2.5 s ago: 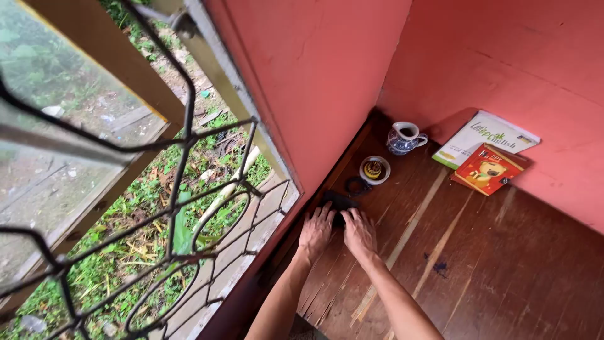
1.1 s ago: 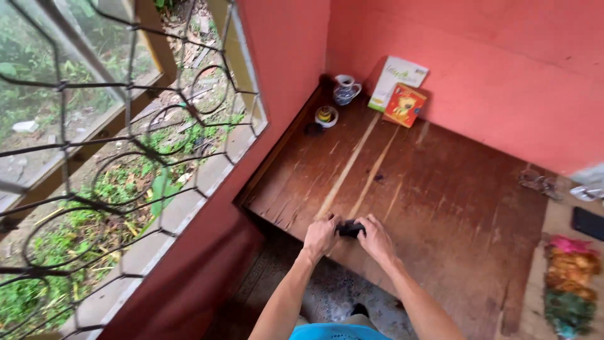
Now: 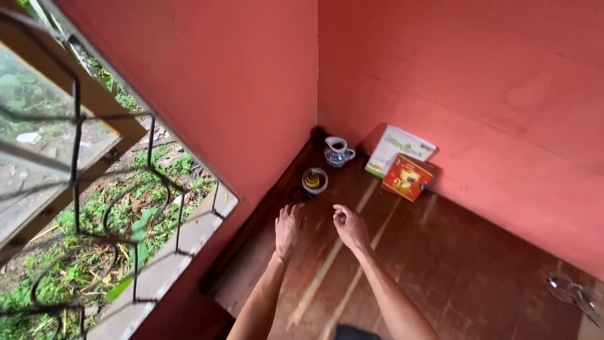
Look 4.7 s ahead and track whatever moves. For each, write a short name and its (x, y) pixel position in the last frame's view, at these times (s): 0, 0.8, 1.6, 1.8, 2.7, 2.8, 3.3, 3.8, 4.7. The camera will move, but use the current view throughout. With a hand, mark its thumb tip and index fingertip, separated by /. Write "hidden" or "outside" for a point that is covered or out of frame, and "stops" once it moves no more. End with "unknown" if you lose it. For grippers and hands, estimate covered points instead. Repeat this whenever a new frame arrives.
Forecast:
black ring-shaped band: (299, 195) (299, 195) (303, 201) (306, 210) (345, 189) (342, 188) (340, 176) stops
left hand: (305, 219)/(301, 203) (309, 190)/(304, 173) (299, 202)/(294, 194) (301, 213)/(298, 205) (334, 194)/(332, 183) (333, 198)/(331, 184) (324, 164)/(322, 152) (317, 157)/(322, 142) (313, 166)/(317, 145)
right hand: (335, 216)/(336, 205) (319, 197)/(327, 178) (312, 203)/(317, 196) (312, 211)/(318, 205) (350, 188)/(355, 185) (347, 188)/(352, 187) (354, 177)/(362, 165) (344, 174)/(358, 152) (342, 175)/(357, 150)

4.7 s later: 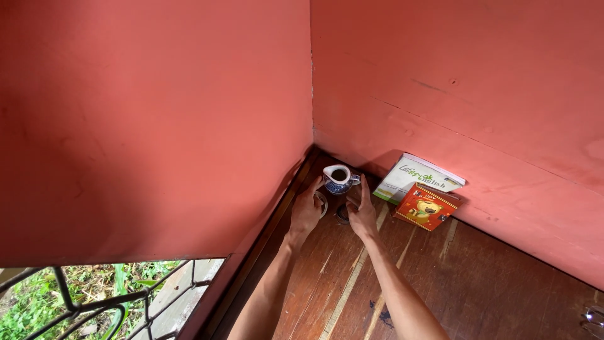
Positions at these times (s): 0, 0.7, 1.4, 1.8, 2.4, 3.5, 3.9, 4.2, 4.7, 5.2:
white tape roll: (318, 205) (318, 205) (313, 207) (314, 204) (312, 209) (378, 197) (370, 195) (342, 194) stops
left hand: (315, 201)/(318, 174) (314, 192)/(325, 169) (307, 216)/(304, 194) (313, 225)/(301, 192) (309, 229)/(293, 199) (356, 209)/(362, 188) (352, 217)/(354, 189) (333, 221)/(327, 190) (335, 228)/(326, 196) (337, 231)/(333, 214)
right hand: (348, 204)/(366, 175) (343, 202)/(361, 174) (322, 218)/(327, 201) (322, 220)/(328, 196) (325, 224)/(336, 199) (379, 220)/(395, 202) (376, 213)/(391, 194) (356, 214)/(360, 192) (361, 213)/(365, 194) (359, 225)/(359, 220)

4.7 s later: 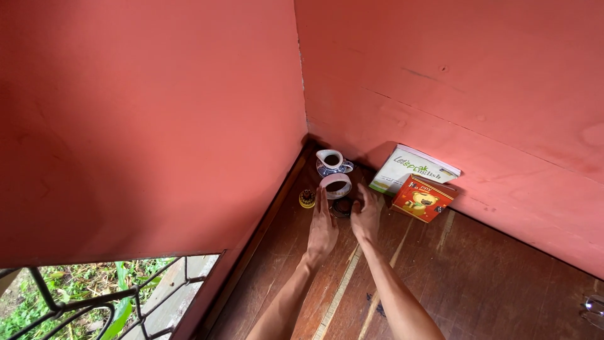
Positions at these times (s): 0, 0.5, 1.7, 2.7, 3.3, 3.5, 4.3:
black ring-shaped band: (343, 207) (344, 215) (343, 212) (294, 220) (289, 216) stops
left hand: (331, 219)/(320, 187) (334, 222)/(330, 205) (296, 215)/(294, 194) (287, 232)/(281, 213) (279, 230)/(276, 213) (282, 230)/(278, 214) (322, 211)/(310, 183)
right hand: (356, 203)/(361, 184) (355, 216)/(356, 211) (311, 213)/(316, 196) (305, 220)/(305, 209) (308, 221)/(305, 208) (319, 220)/(317, 212) (344, 209)/(349, 183)

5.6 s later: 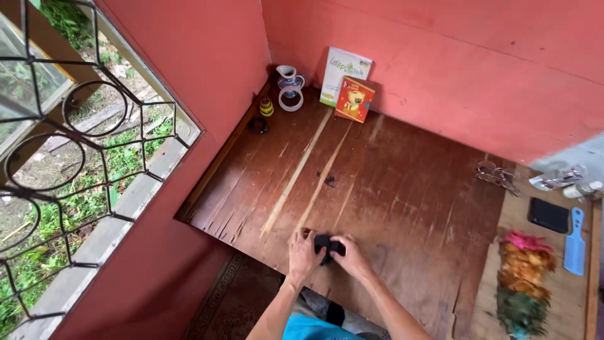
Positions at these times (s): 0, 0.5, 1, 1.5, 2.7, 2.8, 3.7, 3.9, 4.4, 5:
black cloth: (328, 247) (342, 279) (395, 244) (391, 230) stops
small red notebook with cartoon bear: (354, 100) (354, 100) (354, 100) (354, 100) (342, 150) (338, 167) (328, 210) stops
white and green English book: (343, 76) (343, 76) (343, 76) (343, 76) (343, 76) (343, 76) (343, 76) (343, 76) (346, 92) (345, 163)
left hand: (323, 249)/(316, 233) (333, 275)/(330, 263) (375, 241)/(377, 223) (350, 208)/(349, 195) (330, 140)/(327, 132) (326, 156)/(321, 151) (312, 154)/(314, 149) (324, 105)/(322, 92) (327, 91)/(324, 87) (323, 161)/(323, 155)
right hand: (332, 253)/(332, 240) (344, 284)/(350, 266) (403, 252)/(408, 238) (398, 218)/(403, 208) (358, 153)/(362, 153) (354, 169)/(360, 167) (357, 155)/(357, 154) (365, 106)/(367, 103) (359, 104)/(367, 102) (365, 168)/(369, 165)

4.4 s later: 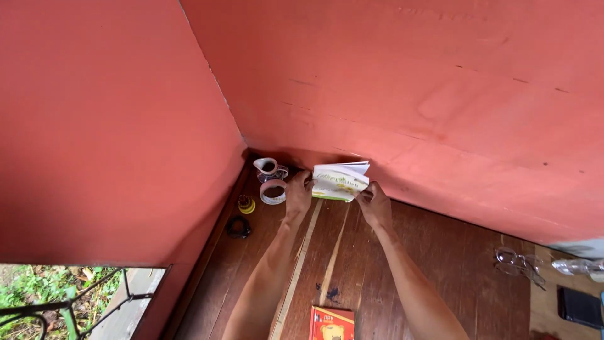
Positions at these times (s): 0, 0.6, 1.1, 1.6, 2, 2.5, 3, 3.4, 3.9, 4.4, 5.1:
white and green English book: (338, 182) (352, 288) (354, 292) (331, 278) (313, 270) (317, 274) (310, 268) (317, 266) (316, 267) (333, 306) (345, 326)
left hand: (315, 181)/(311, 176) (324, 286)/(323, 276) (329, 291)/(323, 283) (306, 268)/(297, 253) (304, 285)/(280, 258) (308, 293)/(284, 262) (304, 284)/(272, 256) (307, 283)/(276, 254) (306, 285)/(276, 253) (309, 290)/(291, 261) (321, 275)/(318, 283)
right hand: (355, 192)/(363, 187) (376, 289)/(379, 279) (378, 296)/(382, 284) (353, 295)/(352, 285) (347, 314)/(344, 297) (359, 314)/(350, 310) (360, 297)/(350, 303) (354, 305)/(349, 301) (352, 314)/(350, 302) (354, 282)/(349, 276) (332, 290)/(333, 281)

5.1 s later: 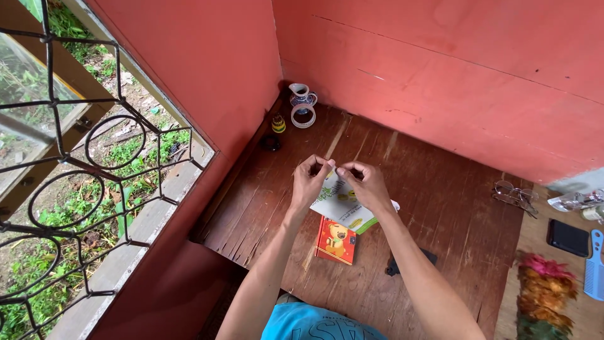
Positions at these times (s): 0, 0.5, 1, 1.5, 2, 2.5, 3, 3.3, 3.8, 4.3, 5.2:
white and green English book: (345, 200) (336, 202) (336, 208) (341, 212) (343, 214) (348, 214) (352, 210) (350, 215) (344, 207) (351, 208) (345, 207)
left hand: (331, 160)/(328, 170) (329, 167)/(325, 173) (331, 179)/(328, 183) (338, 191)/(333, 192) (342, 207)/(336, 197) (346, 202)/(341, 193) (350, 196)/(344, 187) (347, 200)/(346, 190) (322, 183)/(322, 180) (307, 191)/(309, 202) (334, 197)/(332, 192)
right hand: (339, 172)/(340, 171) (340, 175)/(339, 176) (338, 184)/(335, 186) (347, 187)/(344, 190) (347, 191)/(343, 193) (353, 190)/(348, 193) (356, 191)/(355, 190) (356, 192)/(354, 195) (354, 206)/(359, 200) (370, 184)/(370, 182) (352, 195)/(353, 185)

